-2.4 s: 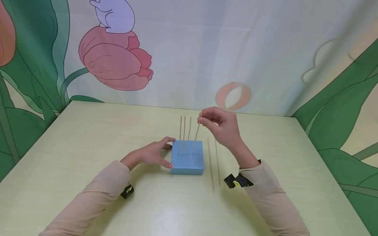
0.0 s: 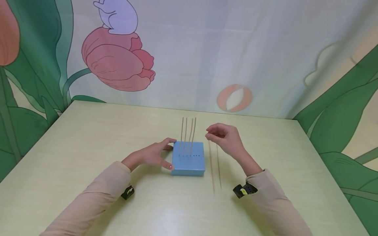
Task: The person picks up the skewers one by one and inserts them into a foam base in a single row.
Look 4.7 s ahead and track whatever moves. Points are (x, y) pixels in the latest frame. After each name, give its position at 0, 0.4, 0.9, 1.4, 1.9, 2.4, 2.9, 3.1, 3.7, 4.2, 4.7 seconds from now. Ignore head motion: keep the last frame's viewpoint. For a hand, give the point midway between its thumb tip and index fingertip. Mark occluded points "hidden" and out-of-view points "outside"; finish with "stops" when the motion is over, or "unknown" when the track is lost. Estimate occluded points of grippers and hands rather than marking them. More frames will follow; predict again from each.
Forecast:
thin wooden skewer: (219, 163) (219, 163) (219, 163) (219, 163) (219, 164) (220, 164) (221, 162) (222, 158) (222, 145) (215, 136) (208, 132)
right hand: (205, 132) (211, 135) (214, 140) (214, 141) (213, 142) (215, 142) (216, 135) (218, 129) (221, 125) (216, 122) (207, 125)

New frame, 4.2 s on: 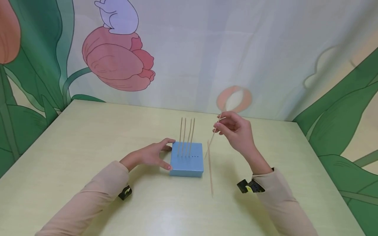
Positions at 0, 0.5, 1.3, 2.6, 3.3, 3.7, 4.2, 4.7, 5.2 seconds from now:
thin wooden skewer: (213, 135) (206, 130) (199, 134) (195, 137) stops
right hand: (214, 122) (205, 125) (198, 128) (195, 133) (208, 135) (208, 140) (207, 144) (207, 146) (208, 147)

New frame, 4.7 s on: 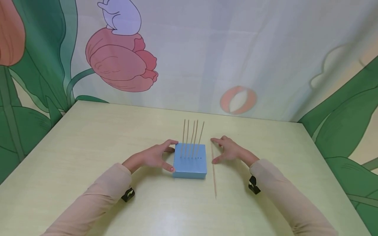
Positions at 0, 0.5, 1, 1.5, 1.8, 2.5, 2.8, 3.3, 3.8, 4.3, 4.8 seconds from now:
thin wooden skewer: (214, 169) (215, 169) (218, 166) (221, 157) (222, 150) (221, 135) (217, 134) (210, 132) (207, 133) (204, 137) (202, 138)
right hand: (210, 147) (211, 148) (218, 140) (219, 134) (219, 134) (217, 129) (214, 129) (207, 131) (204, 132) (202, 135) (200, 137)

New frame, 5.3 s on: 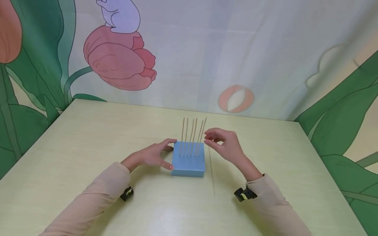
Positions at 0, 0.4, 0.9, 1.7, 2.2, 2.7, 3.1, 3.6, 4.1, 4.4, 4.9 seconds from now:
thin wooden skewer: (211, 168) (211, 168) (211, 168) (211, 168) (214, 168) (215, 167) (217, 159) (221, 146) (216, 132) (212, 130) (209, 133)
right hand: (204, 137) (208, 138) (208, 142) (206, 146) (208, 147) (210, 140) (214, 131) (217, 129) (213, 125) (209, 127) (207, 130)

